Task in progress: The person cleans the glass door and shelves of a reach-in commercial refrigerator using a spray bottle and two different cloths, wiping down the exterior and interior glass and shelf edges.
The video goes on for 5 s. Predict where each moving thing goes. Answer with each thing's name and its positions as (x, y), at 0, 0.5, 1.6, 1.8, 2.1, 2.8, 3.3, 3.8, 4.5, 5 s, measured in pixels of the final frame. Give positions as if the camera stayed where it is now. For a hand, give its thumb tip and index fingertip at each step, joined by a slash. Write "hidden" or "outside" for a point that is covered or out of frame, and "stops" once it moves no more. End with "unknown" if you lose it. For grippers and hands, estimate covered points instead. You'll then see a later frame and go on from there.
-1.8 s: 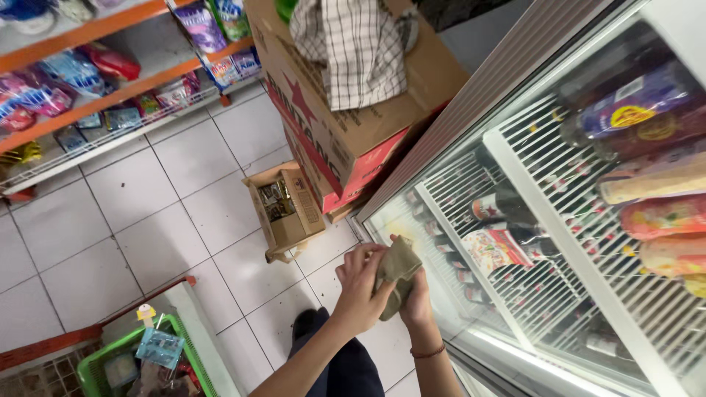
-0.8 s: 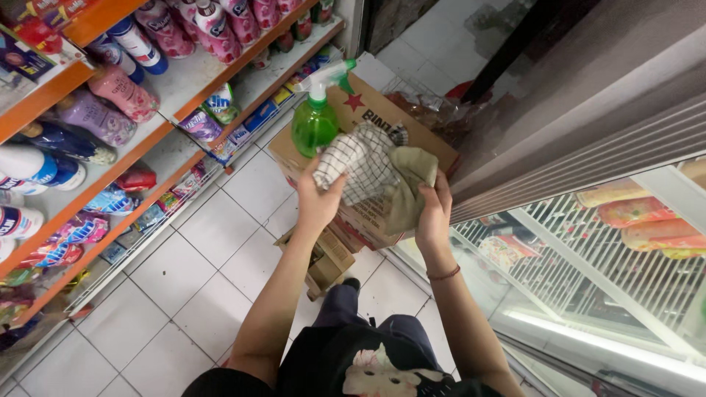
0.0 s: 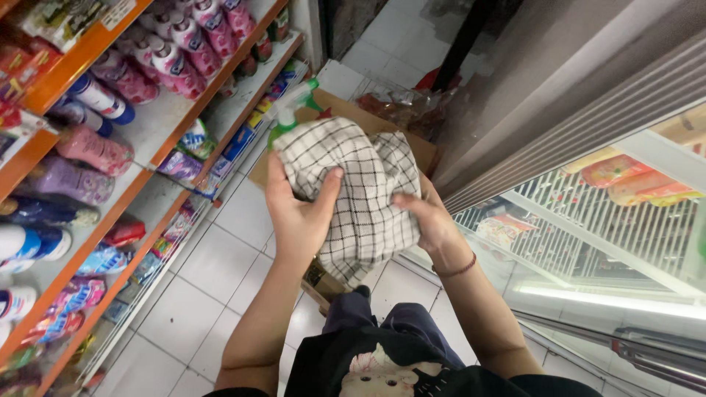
white checkered cloth: (353, 196) outside hidden hidden hidden hidden hidden outside outside outside
left hand: (334, 175)/(305, 145) outside unknown
right hand: (396, 198)/(390, 162) outside unknown

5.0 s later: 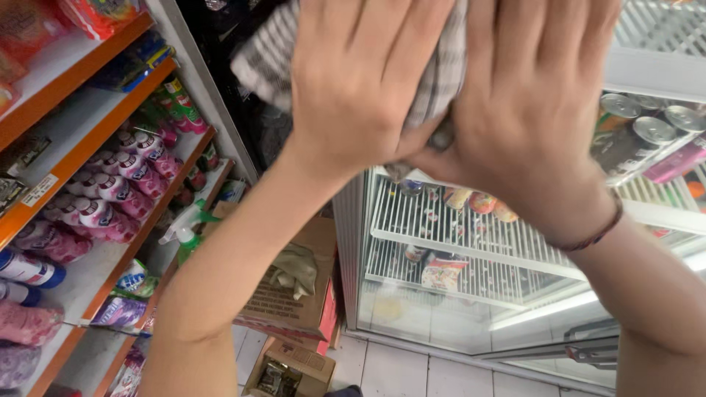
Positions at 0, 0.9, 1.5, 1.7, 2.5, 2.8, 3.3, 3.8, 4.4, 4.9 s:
white checkered cloth: (386, 61) (489, 155) outside outside outside outside outside (446, 295) (361, 279) (427, 249)
left hand: (427, 84)/(425, 0) (531, 187)/(549, 147) outside unknown
right hand: (398, 120)/(491, 1) (501, 204)/(596, 133) (705, 244)/outside outside outside outside outside (629, 329)/(649, 323) (492, 316)/(503, 305) (524, 329)/(538, 317)

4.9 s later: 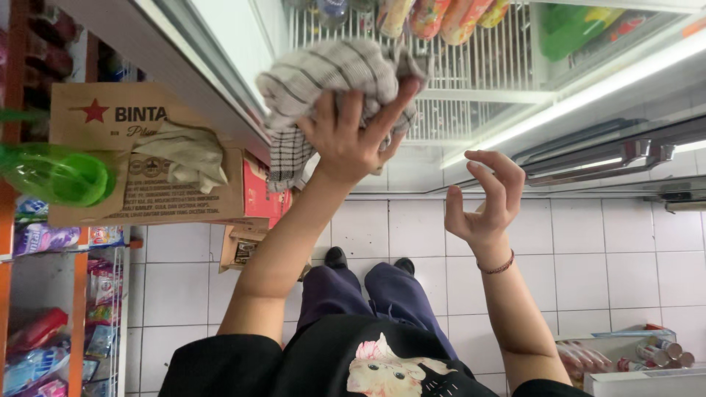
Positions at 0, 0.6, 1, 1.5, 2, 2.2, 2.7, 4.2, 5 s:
white checkered cloth: (336, 97) (439, 110) (422, 176) (520, 156) (477, 156) (453, 188) (452, 151) (299, 180) (404, 182)
left hand: (395, 133)/(396, 104) (466, 137)/(500, 115) (440, 177)/(445, 175) (512, 174)/(529, 166) (479, 173)/(492, 170) (463, 192)/(473, 190) (456, 169)/(464, 165) (322, 179)/(314, 173) (401, 191)/(410, 188)
right hand: (457, 179)/(472, 164) (575, 203)/(589, 186) (547, 192)/(560, 179) (507, 200)/(517, 194) (479, 208)/(486, 205) (474, 210)/(481, 207) (450, 205)/(455, 202) (384, 206)/(383, 202) (414, 211)/(416, 206)

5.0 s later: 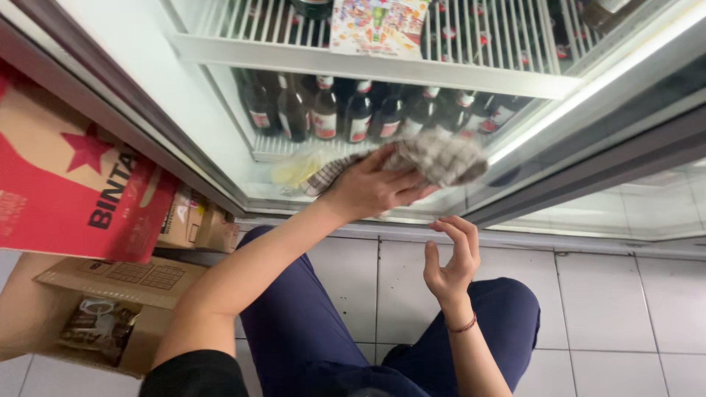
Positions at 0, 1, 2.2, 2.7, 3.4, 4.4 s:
white checkered cloth: (408, 163) (515, 125) (366, 220) (361, 136) (238, 176) (318, 172)
left hand: (400, 186)/(423, 179) (519, 178)/(550, 166) (386, 227)/(383, 214) (395, 179)/(391, 160) (273, 171)/(238, 161) (363, 196)/(361, 185)
right hand: (432, 239)/(437, 225) (516, 270)/(526, 255) (426, 279)/(427, 264) (382, 257)/(379, 242) (351, 267)/(345, 254) (377, 257)/(374, 244)

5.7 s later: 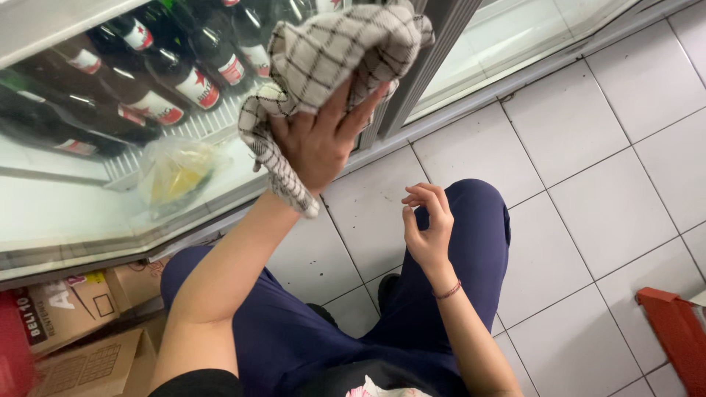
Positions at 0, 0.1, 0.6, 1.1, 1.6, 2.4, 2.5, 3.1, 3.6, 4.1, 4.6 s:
white checkered cloth: (331, 83) (365, 108) (343, 172) (245, 233) hidden hidden hidden hidden hidden hidden hidden
left hand: (350, 126)/(368, 104) (362, 132)/(383, 114) (346, 188)/(372, 167) (232, 226)/(222, 195) unknown
right hand: (409, 206)/(407, 190) (409, 205)/(408, 188) (390, 202)/(395, 175) (258, 269)/(269, 145) unknown

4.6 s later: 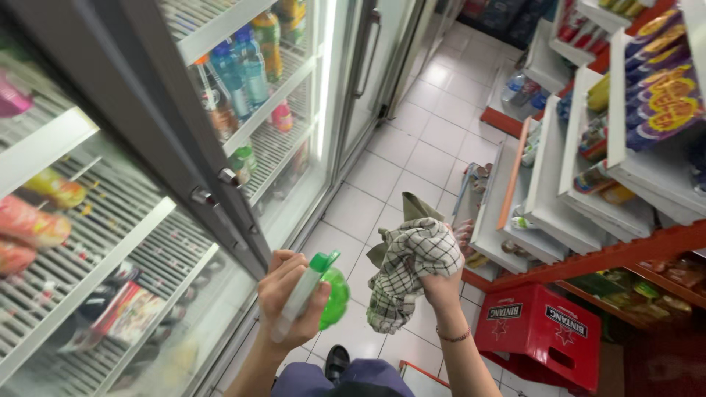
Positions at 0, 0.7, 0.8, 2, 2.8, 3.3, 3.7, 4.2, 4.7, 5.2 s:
olive green cloth: (415, 213) (422, 93) (419, 77) outside (341, 14) (360, 18) (385, 11) (371, 38) (397, 56) (382, 77)
white checkered cloth: (410, 268) (418, 135) (415, 118) outside (380, 37) (394, 43) (412, 35) (398, 60) (418, 81) (403, 102)
green spray bottle: (320, 294) (341, 169) (347, 163) outside (322, 70) (367, 98) (393, 95) (364, 171) (388, 176) (360, 227)
left hand: (321, 282)/(314, 288) (363, 116)/(359, 114) (368, 105)/(364, 102) outside outside (390, 16)/(367, 21) (412, 31)/(387, 29) (373, 101)/(353, 113) (396, 121)/(374, 121) (357, 170)/(339, 174)
right hand: (412, 260)/(417, 232) (417, 125)/(427, 106) (413, 111)/(421, 94) outside (379, 32)/(354, 4) (392, 40)/(382, 27) (409, 32)/(401, 18) (397, 56)/(389, 43) (416, 77)/(414, 64) (401, 98)/(397, 84)

